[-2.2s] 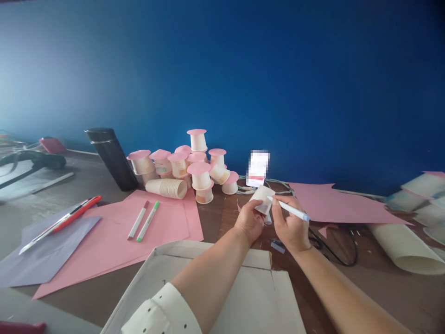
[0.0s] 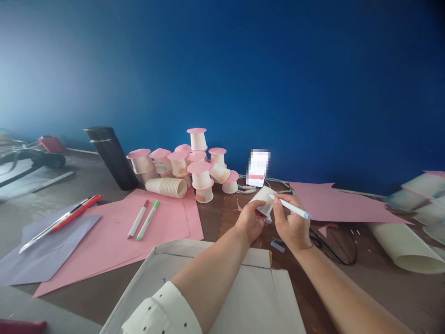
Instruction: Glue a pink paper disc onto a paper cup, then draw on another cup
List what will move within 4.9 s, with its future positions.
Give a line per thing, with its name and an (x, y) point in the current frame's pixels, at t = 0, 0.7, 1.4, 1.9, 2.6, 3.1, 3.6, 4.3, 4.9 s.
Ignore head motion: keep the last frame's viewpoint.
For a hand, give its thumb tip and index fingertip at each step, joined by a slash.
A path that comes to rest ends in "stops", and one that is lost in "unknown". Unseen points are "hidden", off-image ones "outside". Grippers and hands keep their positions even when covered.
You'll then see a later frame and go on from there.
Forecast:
right hand: (276, 201)/(276, 197) (277, 201)/(276, 197) (276, 201)/(276, 198) (280, 200)/(279, 195) (279, 200)/(278, 196) (278, 200)/(277, 197) (276, 201)/(275, 198) (286, 197)/(284, 189) (280, 199)/(278, 190)

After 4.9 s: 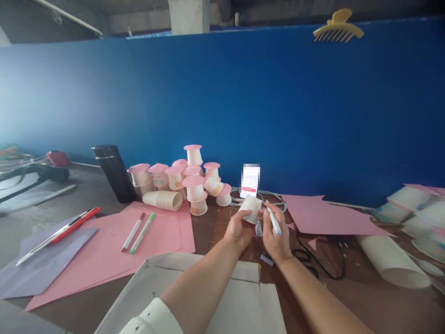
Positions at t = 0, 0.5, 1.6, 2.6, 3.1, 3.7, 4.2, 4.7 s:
white paper cup: (251, 209) (247, 206) (260, 210) (253, 211) stops
left hand: (252, 210)/(254, 204) (244, 208)/(245, 204) (270, 214)/(269, 205) (258, 210)/(257, 205) (259, 210)/(259, 205) stops

